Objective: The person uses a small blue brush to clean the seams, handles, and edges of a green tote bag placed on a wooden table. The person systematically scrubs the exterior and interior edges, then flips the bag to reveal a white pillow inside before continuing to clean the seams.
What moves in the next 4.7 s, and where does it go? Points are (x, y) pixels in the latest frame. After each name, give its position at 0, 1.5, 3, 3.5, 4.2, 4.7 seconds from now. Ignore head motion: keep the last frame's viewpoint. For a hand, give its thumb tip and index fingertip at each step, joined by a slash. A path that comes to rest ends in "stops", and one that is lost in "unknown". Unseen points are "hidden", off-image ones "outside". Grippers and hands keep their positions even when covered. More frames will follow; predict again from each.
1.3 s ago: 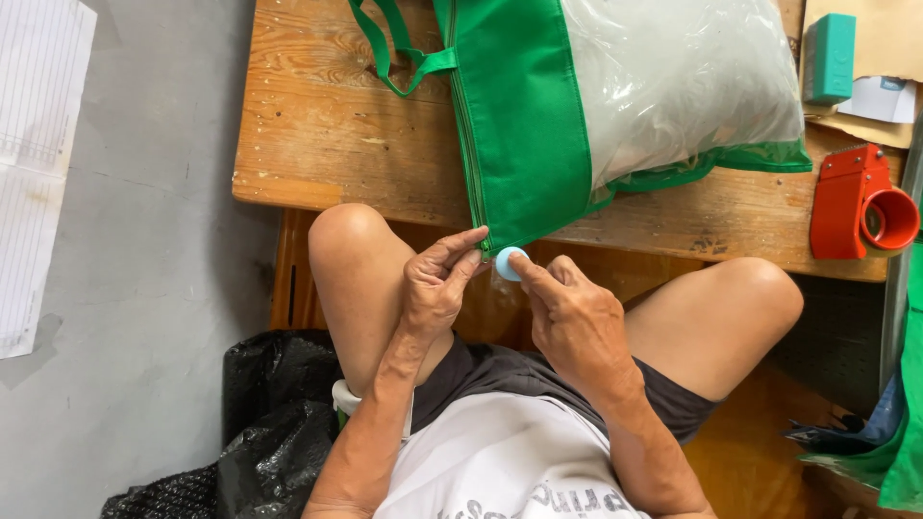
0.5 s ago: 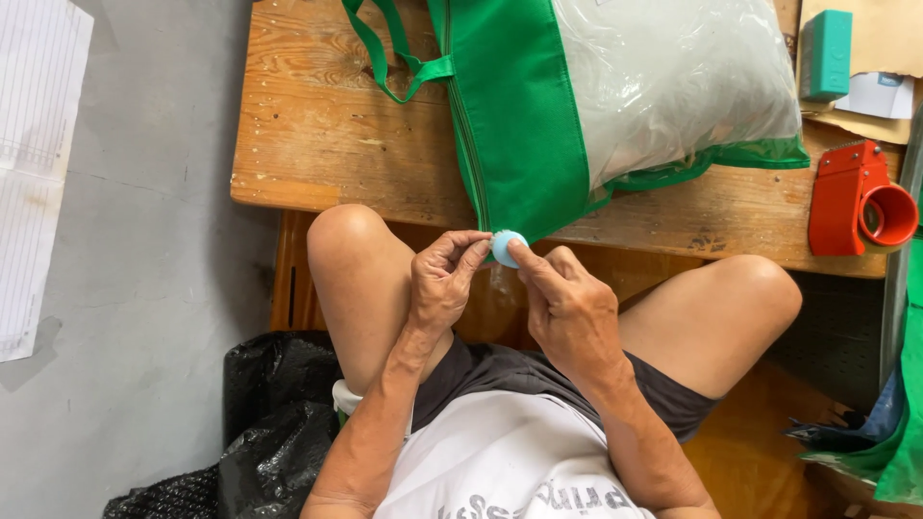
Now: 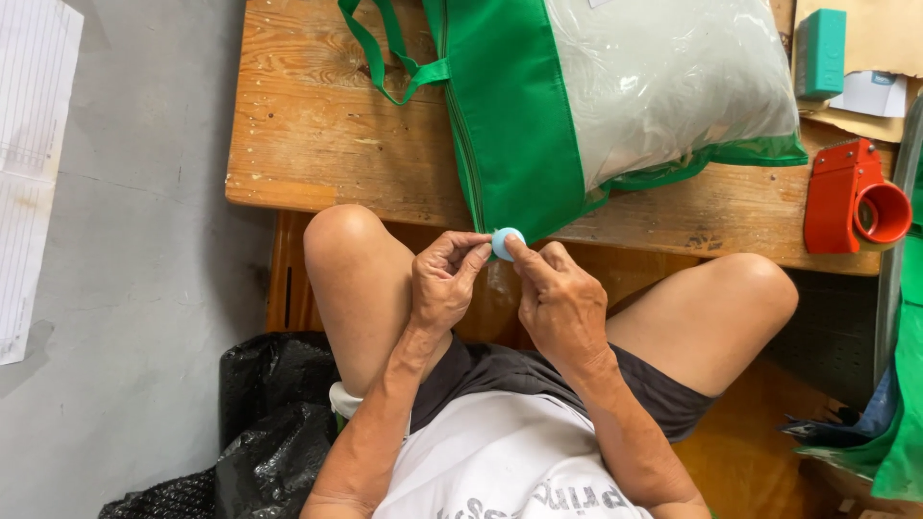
small light blue brush: (509, 245) (499, 253) (555, 220) (503, 232) (544, 225) (551, 223)
green and clear tote bag with white pillow: (603, 75) (608, 76) (589, 82) (574, 84) stops
left hand: (487, 244)/(488, 234) (472, 243)/(461, 234) (476, 223)/(488, 210) (469, 226)/(485, 221) (494, 218)/(520, 222) (523, 205)/(548, 208)
right hand: (530, 264)/(505, 241) (520, 274)/(505, 248) (558, 241)/(560, 211) (507, 257)/(507, 229) (542, 246)/(549, 217) (551, 246)/(558, 217)

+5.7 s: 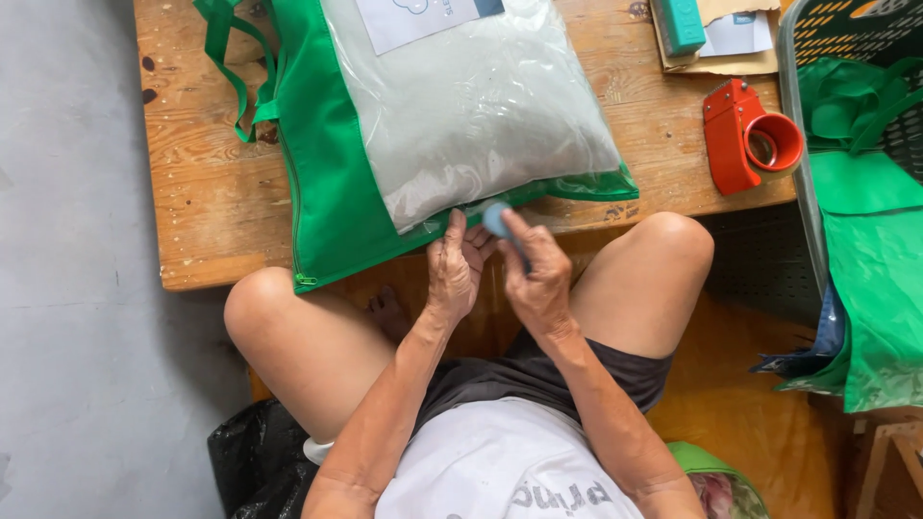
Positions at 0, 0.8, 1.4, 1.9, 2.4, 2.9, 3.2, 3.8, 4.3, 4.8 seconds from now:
small light blue brush: (500, 222) (523, 211) (593, 200) (588, 205) (646, 203) (646, 202) (598, 241) (582, 262) (592, 182) (459, 200)
green and clear tote bag with white pillow: (430, 104) (432, 92) (432, 92) (430, 91) (425, 91) (425, 90) (428, 91) (409, 68) (402, 54) (494, 62)
left hand: (459, 213)/(485, 205) (507, 201)/(529, 195) (516, 193)/(548, 190) (574, 187)/(599, 184) (566, 189)/(597, 190) (558, 197)/(585, 188) (522, 222)/(552, 213) (155, 242)/(155, 250) (396, 140)/(313, 111) (396, 89)/(346, 70)
right hand: (504, 240)/(502, 212) (522, 230)/(524, 202) (590, 218)/(597, 187) (587, 225)/(589, 196) (645, 222)/(653, 191) (652, 218)/(657, 187) (601, 256)/(596, 233) (580, 284)/(584, 242) (560, 192)/(581, 197) (421, 210)/(434, 200)

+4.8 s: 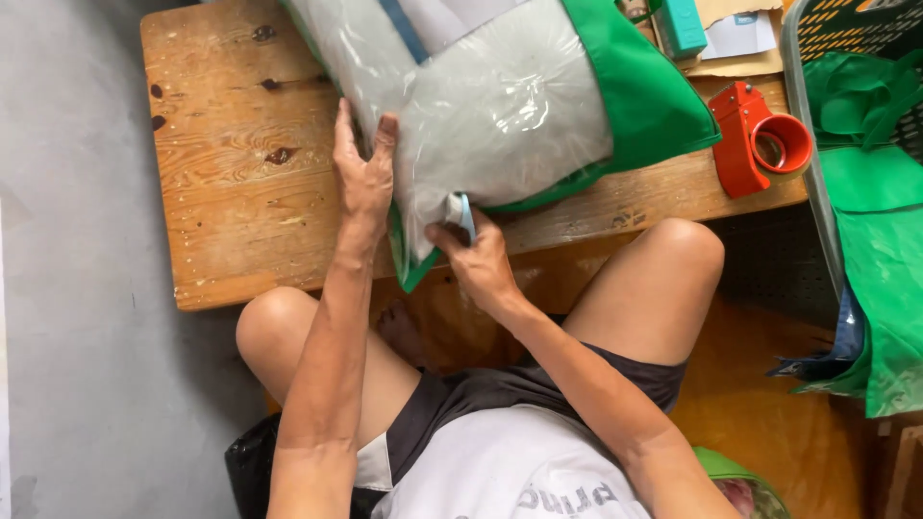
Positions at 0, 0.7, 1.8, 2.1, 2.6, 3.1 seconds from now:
small light blue brush: (461, 216) (396, 283) (473, 226) (438, 247) (442, 250) (503, 220)
green and clear tote bag with white pillow: (490, 79) (487, 93) (479, 91) (479, 90) (468, 103) (461, 106)
left hand: (394, 112)/(345, 94) (379, 271)/(386, 279) (406, 263)/(407, 255) (421, 238)/(430, 235) (421, 242)/(437, 236) (436, 233)/(459, 232)
right hand: (424, 228)/(436, 217) (418, 301)/(392, 279) (488, 245)/(473, 217) (454, 269)/(440, 239) (450, 271)/(437, 242) (513, 243)/(506, 214)

